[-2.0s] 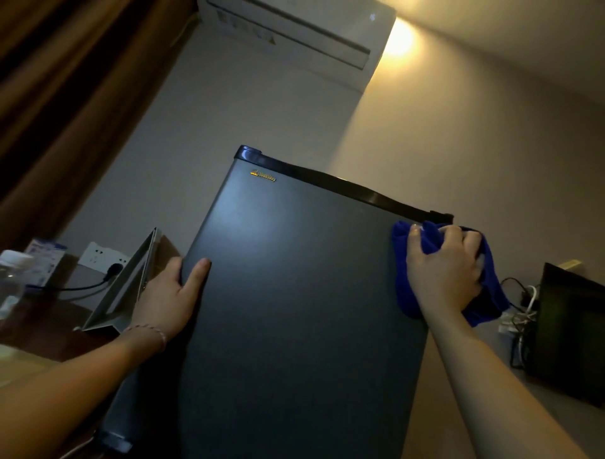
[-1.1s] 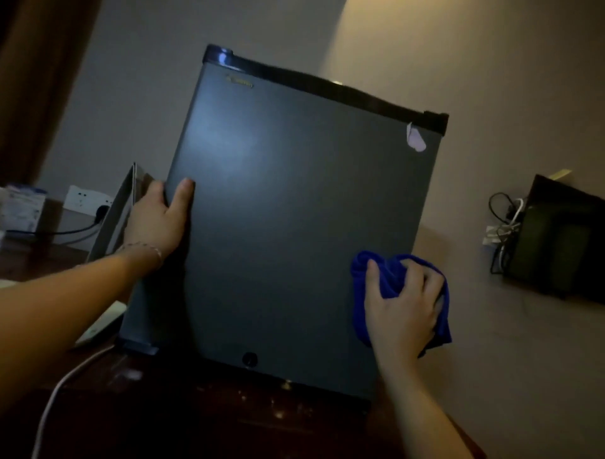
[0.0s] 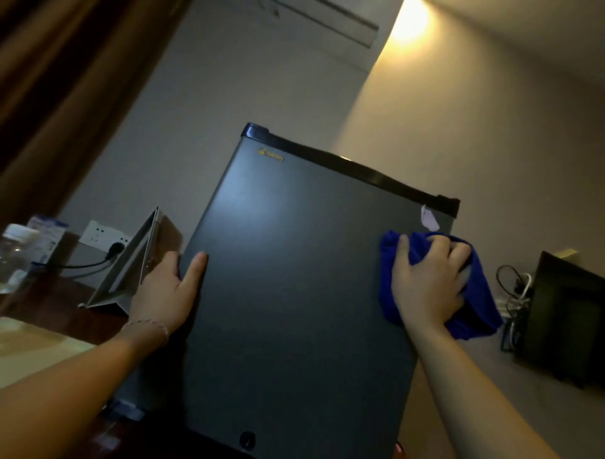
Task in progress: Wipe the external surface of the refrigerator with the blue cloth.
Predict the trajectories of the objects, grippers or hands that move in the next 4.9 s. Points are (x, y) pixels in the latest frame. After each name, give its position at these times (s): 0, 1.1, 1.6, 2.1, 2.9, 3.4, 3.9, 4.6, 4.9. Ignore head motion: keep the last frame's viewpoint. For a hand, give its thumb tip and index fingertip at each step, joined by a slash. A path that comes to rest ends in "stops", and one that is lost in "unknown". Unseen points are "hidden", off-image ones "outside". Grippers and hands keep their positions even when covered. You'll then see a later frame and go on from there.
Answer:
blue cloth: (441, 282) (393, 320) (383, 321) (374, 322) (394, 223) (318, 346) (297, 398) (392, 195) (362, 198)
left hand: (202, 254)/(193, 273) (201, 255)/(193, 268) (202, 253)/(192, 268) (201, 252)/(192, 270) (200, 254)/(194, 268) (198, 260)/(195, 270) (191, 263)/(192, 271) stops
right hand: (405, 238)/(426, 246) (326, 304)/(347, 291) unknown

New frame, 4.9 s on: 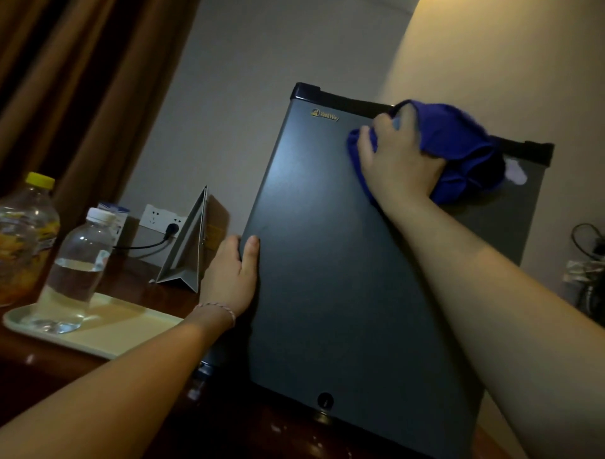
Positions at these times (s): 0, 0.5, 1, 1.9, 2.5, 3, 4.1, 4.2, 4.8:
blue cloth: (435, 151) (360, 244) (329, 343) (430, 143) (363, 148) (311, 267) (355, 145) (353, 138) (320, 165)
left hand: (254, 237)/(253, 252) (235, 262)/(243, 276) (226, 284)/(236, 294) (226, 289)/(232, 307) (222, 279)/(232, 296) (228, 265)/(230, 289) (226, 268)/(233, 292) (226, 268)/(232, 291) (216, 274)/(231, 283)
right hand: (372, 126)/(384, 132) (303, 251)/(313, 236) (272, 363)/(279, 348) (377, 106)/(390, 119) (303, 137)/(318, 134) (261, 303)/(267, 272) (296, 131)/(308, 136) (296, 122)/(307, 129) (262, 167)/(273, 165)

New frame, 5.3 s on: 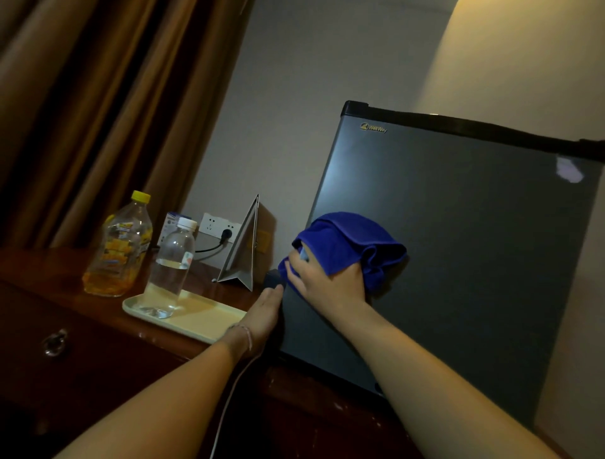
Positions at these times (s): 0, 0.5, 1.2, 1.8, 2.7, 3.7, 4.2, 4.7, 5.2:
blue cloth: (344, 248) (332, 313) (409, 207) (418, 82) (399, 133) (400, 145) (363, 142) (353, 160) (352, 170)
left hand: (284, 280)/(290, 299) (277, 269)/(291, 300) (278, 275)/(296, 294) (296, 190)/(313, 217) (367, 95)/(362, 106) (431, 148)/(418, 153) (377, 141)/(366, 144) (367, 147)/(356, 154) (357, 158)/(356, 164)
right hand: (305, 277)/(302, 252) (282, 352)/(286, 331) (353, 214)/(365, 213) (366, 77)/(370, 94) (377, 106)/(375, 123) (438, 155)/(436, 170) (392, 135)/(404, 158) (349, 138)/(379, 157) (345, 155)/(364, 161)

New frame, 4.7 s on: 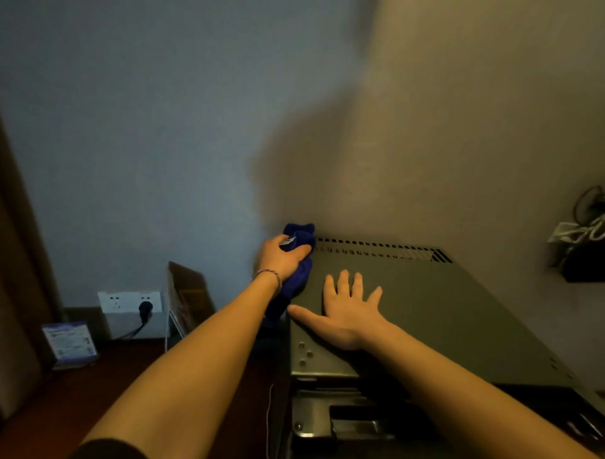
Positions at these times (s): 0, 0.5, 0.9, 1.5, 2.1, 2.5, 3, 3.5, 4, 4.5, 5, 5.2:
blue cloth: (293, 265) (291, 250) (279, 261) (270, 345) (276, 341) (275, 305) (278, 333) (276, 385) (276, 317) (279, 287) (271, 363) (270, 386)
left hand: (309, 245)/(294, 237) (293, 227)/(293, 232) (285, 250)/(284, 260) (278, 315)/(273, 334) (279, 303)/(277, 330) (279, 277)/(279, 292) (280, 298)/(279, 320) (279, 338)/(274, 370) (278, 281)/(280, 300) (278, 262)/(274, 269) (272, 328)/(270, 343) (273, 356)/(275, 376)
right hand: (289, 309)/(331, 274) (283, 284)/(308, 257) (283, 274)/(307, 257) (287, 280)/(306, 258) (285, 262)/(296, 241) (291, 262)/(296, 242) (292, 261)/(296, 242) (290, 264)/(295, 244) (287, 260)/(293, 247) (291, 259)/(296, 255) (286, 263)/(290, 250) (285, 263)/(291, 243)

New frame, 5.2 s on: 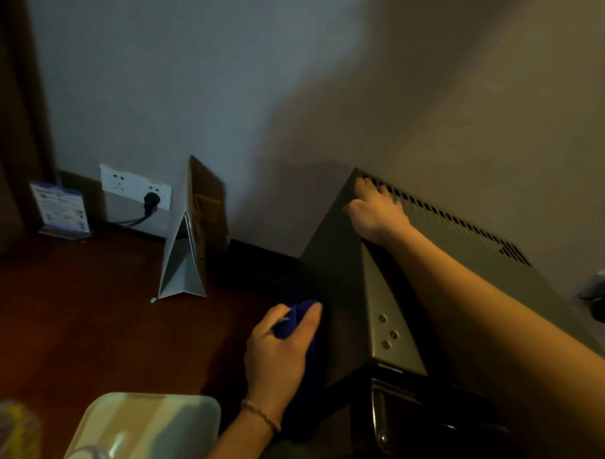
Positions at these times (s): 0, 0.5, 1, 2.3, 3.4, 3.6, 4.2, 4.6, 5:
blue cloth: (302, 341) (331, 272) (304, 263) (315, 276) (283, 318) (282, 349) (309, 282) (291, 266) (275, 303)
left hand: (319, 309)/(306, 329) (346, 230)/(330, 258) (315, 238)/(306, 250) (326, 250)/(314, 272) (300, 297)/(291, 311) (315, 339)/(306, 348) (320, 258)/(310, 279) (300, 247)/(291, 255) (285, 283)/(273, 290)
right hand: (348, 202)/(357, 179) (346, 209)/(355, 181) (334, 230)/(348, 186) (334, 222)/(354, 174) (333, 228)/(347, 184) (332, 229)/(346, 188) stops

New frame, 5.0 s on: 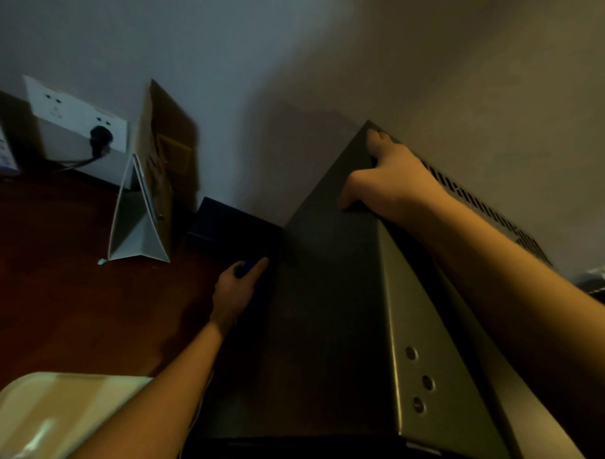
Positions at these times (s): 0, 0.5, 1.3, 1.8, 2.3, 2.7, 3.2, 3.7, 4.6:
blue cloth: (251, 279) (247, 386) (273, 255) (226, 336) (236, 410) (288, 301) (241, 300) (209, 428) (262, 264)
left hand: (264, 258)/(250, 262) (294, 407)/(288, 389) (296, 238)/(281, 260) (247, 323)/(241, 324) (274, 396)/(269, 398) (306, 271)/(288, 298) (259, 287)/(239, 281) (246, 411)/(244, 407) (278, 252)/(278, 257)
right hand: (336, 194)/(353, 146) (335, 187)/(359, 138) (335, 196)/(353, 150) (333, 202)/(342, 165) (338, 198)/(344, 166) (337, 207)/(343, 170) (336, 207)/(342, 168) (333, 200)/(341, 162) (336, 198)/(344, 167)

